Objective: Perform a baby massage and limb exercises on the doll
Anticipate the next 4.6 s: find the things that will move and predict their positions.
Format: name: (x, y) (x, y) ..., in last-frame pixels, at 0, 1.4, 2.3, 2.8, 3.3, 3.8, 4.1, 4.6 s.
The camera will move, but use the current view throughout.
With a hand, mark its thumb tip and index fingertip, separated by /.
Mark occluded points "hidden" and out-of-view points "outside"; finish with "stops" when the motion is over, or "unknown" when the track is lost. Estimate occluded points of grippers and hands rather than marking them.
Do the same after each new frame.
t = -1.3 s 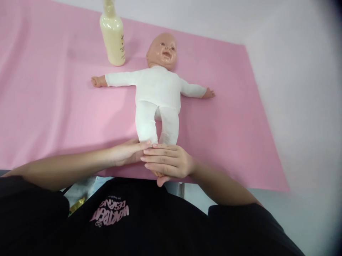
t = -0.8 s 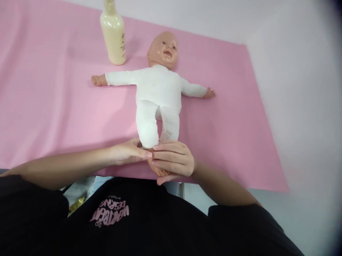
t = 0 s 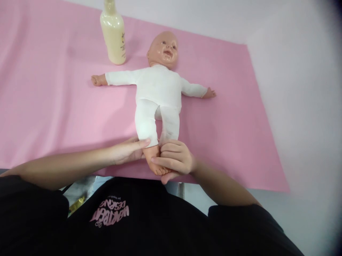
left hand: (152, 138)/(163, 144) (139, 116)/(153, 132) (141, 113)/(145, 118) (144, 139)/(149, 134) (149, 168)/(154, 163) (148, 161)/(154, 159) (148, 152)/(153, 154) (147, 152)/(155, 155)
right hand: (155, 183)/(150, 163) (160, 164)/(156, 153) (151, 157)/(161, 151) (159, 150)/(161, 149) (174, 151)/(166, 146) unknown

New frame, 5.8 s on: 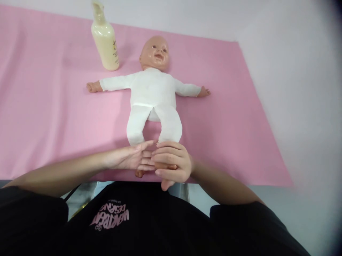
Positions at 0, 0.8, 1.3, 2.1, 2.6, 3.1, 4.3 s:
left hand: (144, 146)/(168, 143) (139, 134)/(162, 151) (141, 136)/(163, 152) (147, 148)/(168, 170) (148, 150)/(162, 176) (147, 145)/(160, 170) (146, 145)/(161, 168)
right hand: (153, 183)/(155, 173) (157, 176)/(148, 159) (154, 171)/(156, 170) (162, 176)/(157, 170) (151, 174)/(155, 172) (154, 172)/(152, 169) (152, 175)/(156, 169)

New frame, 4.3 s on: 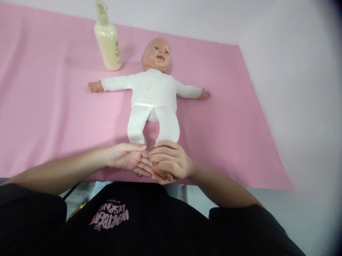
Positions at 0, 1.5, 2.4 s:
left hand: (147, 145)/(161, 168) (145, 147)/(156, 163) (135, 180)/(143, 201)
right hand: (151, 176)/(155, 170) (155, 173)/(153, 178) (154, 165)/(152, 168)

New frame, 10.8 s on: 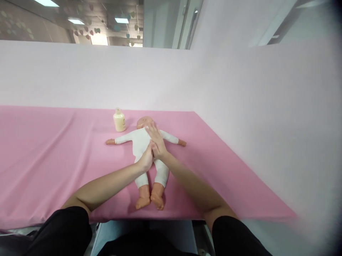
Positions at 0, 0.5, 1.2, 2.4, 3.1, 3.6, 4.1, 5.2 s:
left hand: (152, 142)/(154, 130) (150, 137)/(150, 126) (143, 138)/(142, 131) (142, 135)/(142, 130) (151, 143)/(155, 139) (161, 156)/(163, 160) (144, 138)/(144, 131) (129, 135)/(127, 135)
right hand: (150, 142)/(142, 128) (144, 140)/(139, 128) (148, 143)/(153, 135) (146, 142)/(148, 133) (153, 136)/(155, 145) (147, 142)/(142, 139) unknown

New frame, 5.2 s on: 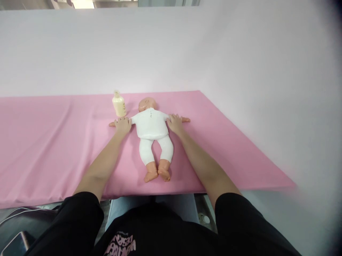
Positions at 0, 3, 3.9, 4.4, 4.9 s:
left hand: (130, 120)/(128, 120) (151, 125)/(150, 125) (150, 134)/(150, 131) unknown
right hand: (167, 118)/(167, 115) (154, 124)/(150, 120) (154, 133)/(151, 130) unknown

